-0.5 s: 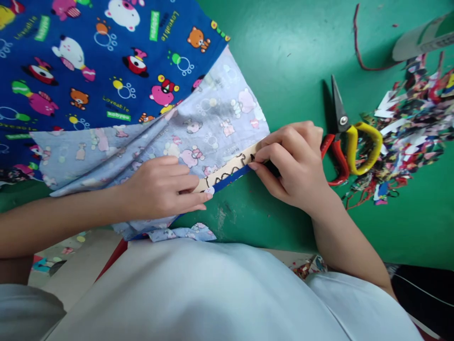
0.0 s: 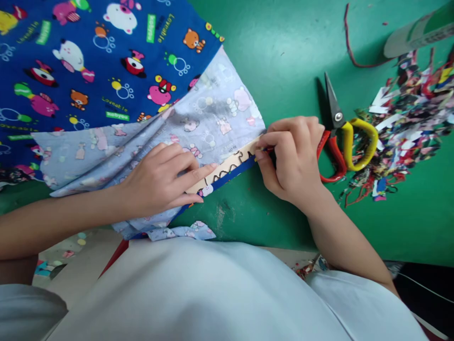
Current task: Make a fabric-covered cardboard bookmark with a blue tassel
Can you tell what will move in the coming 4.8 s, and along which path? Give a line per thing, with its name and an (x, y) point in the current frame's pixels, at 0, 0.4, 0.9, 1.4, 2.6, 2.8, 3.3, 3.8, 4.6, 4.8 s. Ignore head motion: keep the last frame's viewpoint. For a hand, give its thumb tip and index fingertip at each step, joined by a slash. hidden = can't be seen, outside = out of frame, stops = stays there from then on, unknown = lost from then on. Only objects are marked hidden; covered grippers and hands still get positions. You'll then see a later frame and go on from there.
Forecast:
left hand: (204, 198)/(213, 167) (203, 197)/(212, 169) (201, 192)/(219, 180) (200, 190)/(219, 182) (192, 192)/(218, 177) (194, 192)/(219, 175) (193, 192)/(211, 184) (191, 191)/(209, 188) (190, 193)/(208, 187) (191, 194)/(215, 185)
right hand: (257, 150)/(257, 146) (270, 143)/(267, 136) (274, 137)/(266, 128) (278, 136)/(268, 126) (262, 154)/(267, 145) (263, 157)/(268, 144) (263, 160)/(270, 149) (262, 159)/(266, 150) (268, 141)/(266, 141) (268, 143)/(263, 138)

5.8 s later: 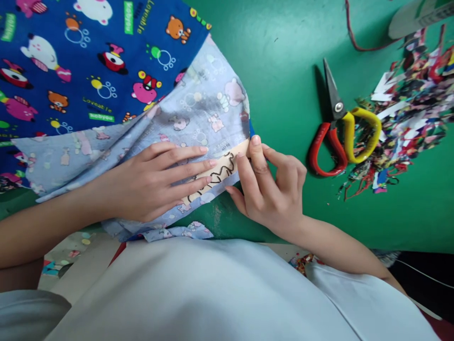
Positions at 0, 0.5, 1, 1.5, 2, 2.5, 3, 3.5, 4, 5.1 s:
pale lavender patterned fabric: (170, 134) (170, 134) (171, 134) (171, 134) (171, 134) (172, 133) (175, 132) (179, 124) (156, 108) (156, 108)
right hand: (222, 187)/(232, 157) (223, 189)/(237, 162) (232, 187)/(242, 159) (250, 176)/(268, 161) (257, 164)/(257, 169) (250, 156)/(253, 157) (219, 188)/(219, 191) (210, 204)/(206, 204) (305, 139)/(343, 114) unknown

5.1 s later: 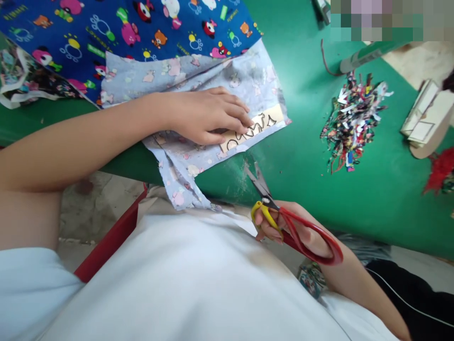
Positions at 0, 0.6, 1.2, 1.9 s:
scissors with red and yellow handles: hidden (249, 196) (244, 194) (239, 192)
left hand: (233, 135)/(246, 135) (214, 158)/(241, 136) stops

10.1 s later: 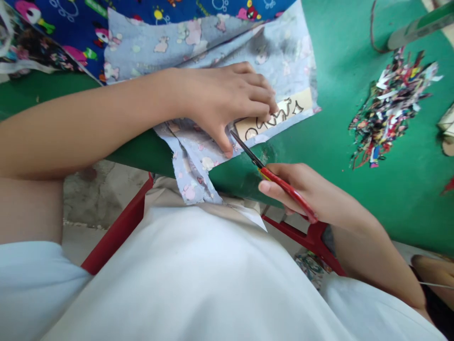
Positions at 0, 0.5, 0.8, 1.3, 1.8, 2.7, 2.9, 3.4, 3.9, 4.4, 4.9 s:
scissors with red and yellow handles: (271, 175) (319, 143) (327, 144) (327, 144) (327, 144) (327, 144) (327, 144) (327, 144) (327, 144) (319, 141) (362, 90)
pale lavender patterned fabric: (209, 60) (228, 52) (242, 49) (234, 49) (241, 45) (240, 47) (241, 44) (241, 43) (240, 42) (244, 47) (220, 90)
cream cardboard strip with black drawing: (275, 116) (278, 115) (282, 112) (285, 109) (289, 108) (288, 107) (288, 107) (285, 110) (285, 112) (292, 109) (291, 109)
left hand: (224, 153)/(262, 122) (229, 155)/(269, 123) (233, 155)/(272, 125) (235, 149)/(275, 124) (248, 131)/(274, 124) (250, 124)/(269, 125) (249, 125)/(268, 126) (253, 119)/(271, 124) (245, 125)/(271, 124) (274, 131)/(260, 123) (280, 136)/(282, 115)
right hand: (255, 187)/(281, 195) (311, 154)/(326, 156) (261, 161)/(247, 158) (250, 139)/(241, 144) (257, 139)/(244, 141) (246, 135)/(247, 141) (249, 136)/(252, 146) (246, 140)/(248, 145) (276, 152)/(271, 145) (309, 158)/(323, 149) (337, 111)/(372, 102)

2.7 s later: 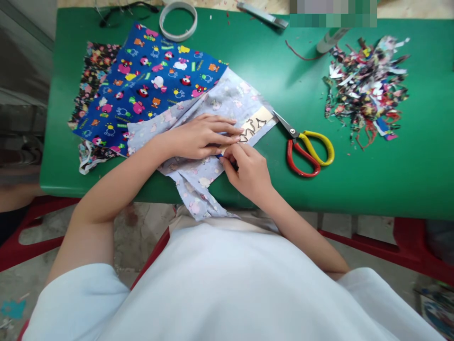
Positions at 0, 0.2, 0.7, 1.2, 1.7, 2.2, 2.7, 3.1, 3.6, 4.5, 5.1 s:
scissors with red and yellow handles: (301, 142) (301, 142) (301, 142) (301, 142) (297, 141) (298, 99) (263, 100) (284, 90) (312, 78) (317, 79) (316, 56)
pale lavender patterned fabric: (196, 113) (196, 112) (196, 112) (195, 111) (198, 112) (195, 136) (194, 144) stops
cream cardboard strip with black drawing: (246, 130) (247, 130) (245, 132) (245, 133) (250, 130) (250, 129) (230, 141) (233, 137) (245, 135) stops
left hand: (223, 149)/(241, 144) (224, 150)/(241, 145) (223, 146)/(242, 144) (220, 151)/(241, 144) (240, 149)/(235, 145) (250, 150)/(249, 135) (252, 144)/(251, 144) (255, 145)/(256, 125) (267, 159)/(258, 131) stops
right hand: (224, 157)/(226, 161) (228, 157)/(231, 164) (224, 161)/(228, 164) (250, 163)/(245, 159) (298, 157)/(307, 146) (293, 117)/(312, 103) (250, 119)/(265, 105) unknown

